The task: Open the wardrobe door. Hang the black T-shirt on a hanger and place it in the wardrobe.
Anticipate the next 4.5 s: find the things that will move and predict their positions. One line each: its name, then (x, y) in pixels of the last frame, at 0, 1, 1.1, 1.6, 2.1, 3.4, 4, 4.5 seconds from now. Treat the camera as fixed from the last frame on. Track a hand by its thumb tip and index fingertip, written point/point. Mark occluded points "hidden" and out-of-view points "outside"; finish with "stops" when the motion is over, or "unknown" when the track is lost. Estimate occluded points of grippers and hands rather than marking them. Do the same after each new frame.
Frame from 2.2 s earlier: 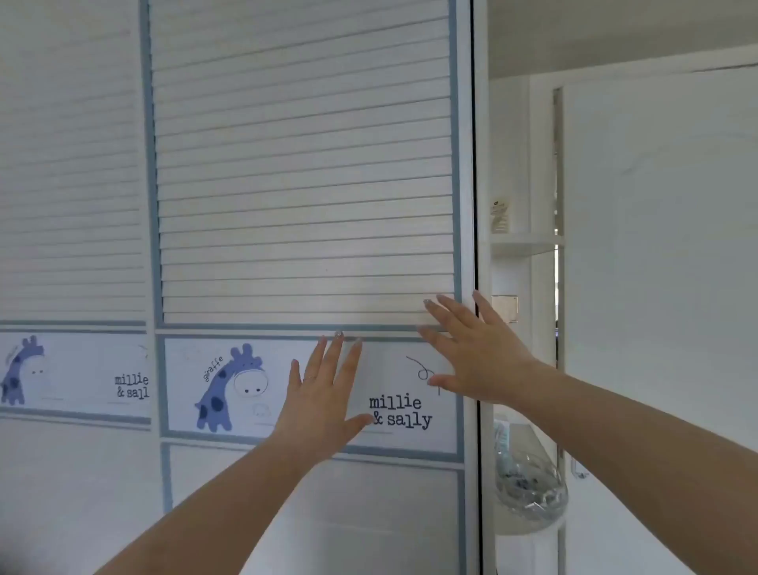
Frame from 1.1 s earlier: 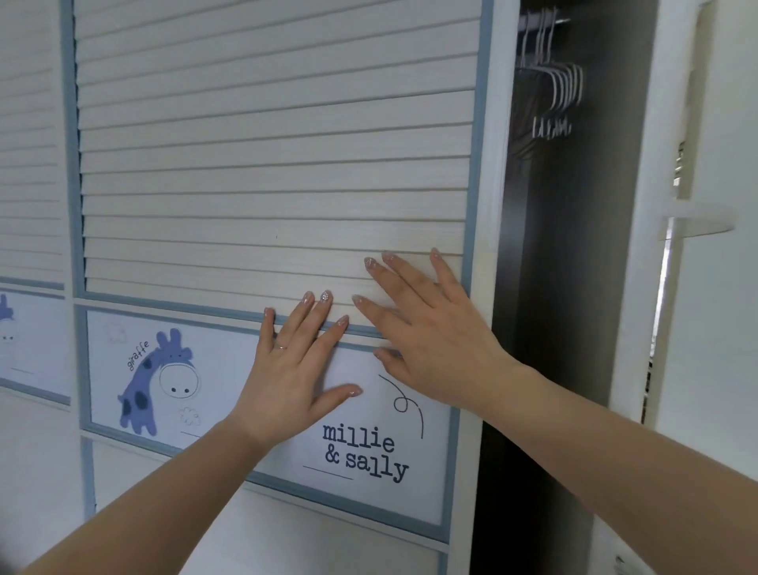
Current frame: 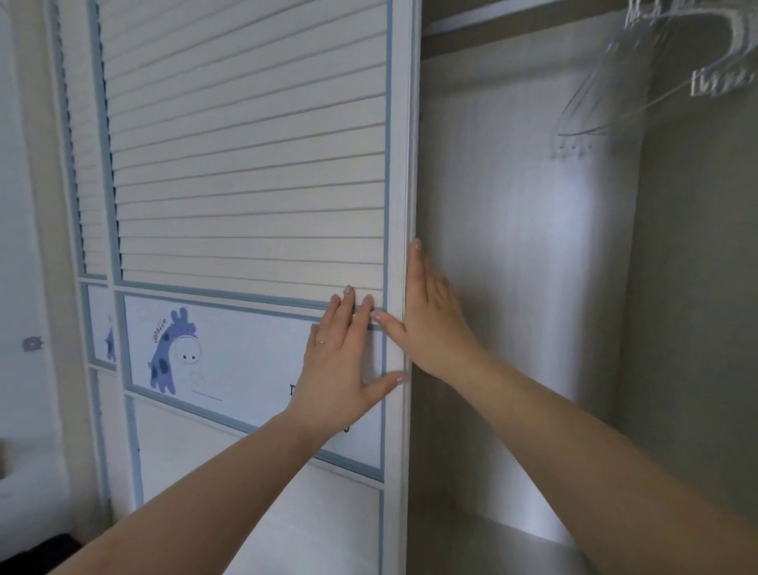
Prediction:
white louvered sliding wardrobe door: (239, 275) (185, 273) (183, 271) (176, 269) (181, 271) hidden hidden hidden
left hand: (406, 368)/(367, 293) (287, 338)/(250, 287) (281, 338)/(244, 286) (259, 337)/(224, 285) (253, 332)/(230, 289) unknown
right hand: (371, 306)/(414, 238) (252, 310)/(285, 249) (246, 309)/(277, 249) (227, 306)/(261, 248) (240, 305)/(258, 254) unknown

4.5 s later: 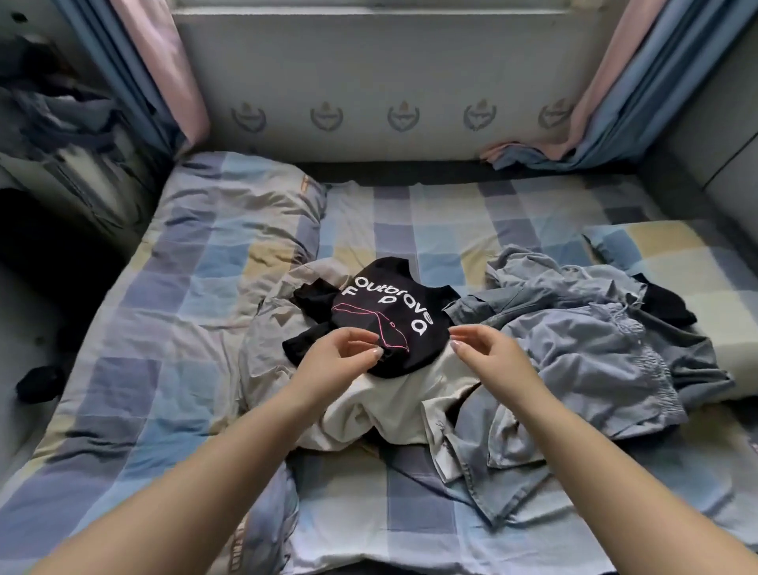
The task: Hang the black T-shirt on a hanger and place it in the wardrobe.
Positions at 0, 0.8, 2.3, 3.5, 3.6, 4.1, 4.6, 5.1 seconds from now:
black printed T-shirt: (381, 315) (383, 320) (473, 314) hidden hidden hidden hidden hidden
left hand: (380, 350)/(380, 341) (386, 347)/(386, 342) (476, 228)/(490, 221) unknown
right hand: (451, 346)/(445, 334) (411, 348)/(428, 342) (461, 324)/(444, 284) unknown

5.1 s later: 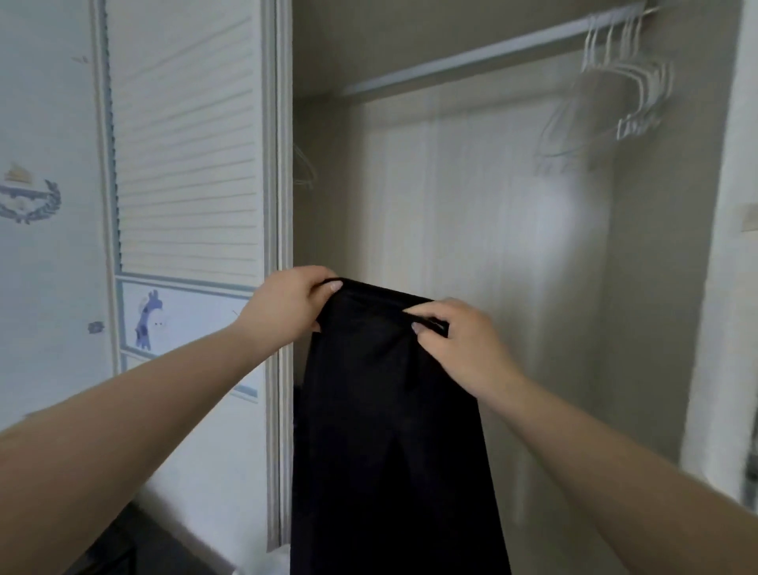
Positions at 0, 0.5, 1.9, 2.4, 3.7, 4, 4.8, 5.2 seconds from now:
black printed T-shirt: (393, 439) (431, 330) (463, 243) (454, 239) (373, 333) (363, 342) (413, 330) (423, 339)
white wire hanger: hidden hidden (562, 109) (565, 107) (438, 234) (423, 239) (428, 254) (445, 253)
left hand: (335, 277)/(339, 291) (399, 226)/(400, 225) (462, 149)/(468, 141) (455, 156)/(461, 150) (376, 263)/(376, 264) (368, 275)/(363, 275) (430, 239)/(413, 252) (445, 242)/(426, 250)
right hand: (414, 324)/(398, 311) (451, 240)/(443, 238) (580, 105)/(572, 77) (620, 68)/(617, 60) (492, 236)/(490, 238) (479, 239)/(475, 242) (480, 254)/(477, 256) (442, 312)/(432, 301)

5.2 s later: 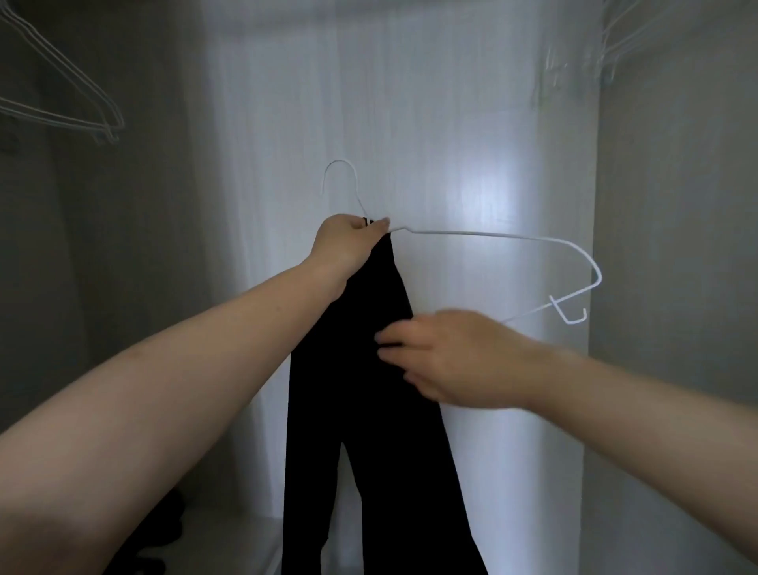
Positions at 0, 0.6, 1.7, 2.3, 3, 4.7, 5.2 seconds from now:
black printed T-shirt: (373, 421) (367, 415) (401, 462) (431, 429) (395, 421) (163, 205) (157, 206)
white wire hanger: (388, 239) (370, 230) (386, 288) (422, 238) (377, 221) outside outside
left hand: (387, 219)/(354, 237) (363, 210)/(332, 228) (376, 266)/(358, 288) (344, 259)/(335, 272) (308, 240)/(306, 252) outside unknown
right hand: (412, 368)/(385, 344) (416, 413)/(406, 403) (456, 343)/(456, 331) (503, 313)/(509, 304) (503, 302)/(485, 308) outside unknown

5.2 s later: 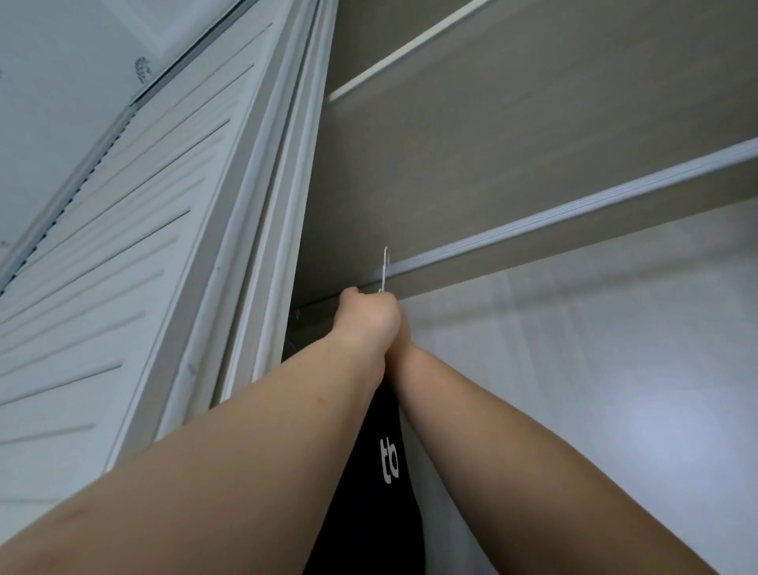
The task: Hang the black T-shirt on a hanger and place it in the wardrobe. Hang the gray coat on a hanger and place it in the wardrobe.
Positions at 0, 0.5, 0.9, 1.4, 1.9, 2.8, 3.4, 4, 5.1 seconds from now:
black printed T-shirt: (361, 516) (354, 515) outside outside outside hidden hidden hidden hidden
white wire hanger: (380, 304) (372, 301) (419, 312) (419, 312) hidden hidden hidden hidden hidden

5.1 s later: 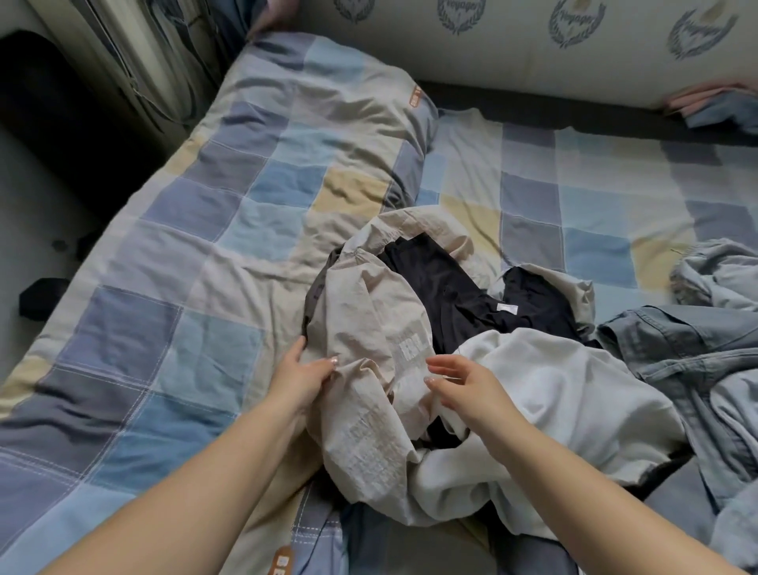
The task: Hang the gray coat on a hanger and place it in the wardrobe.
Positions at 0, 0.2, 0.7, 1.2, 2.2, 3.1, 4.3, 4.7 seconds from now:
light gray zippered coat: (370, 350) (378, 354) (541, 437) hidden hidden hidden hidden hidden
left hand: (337, 360)/(303, 339) (397, 362)/(390, 324) (532, 463)/(539, 419) unknown
right hand: (425, 376)/(424, 359) (413, 310)/(410, 320) (637, 355)/(566, 316) unknown

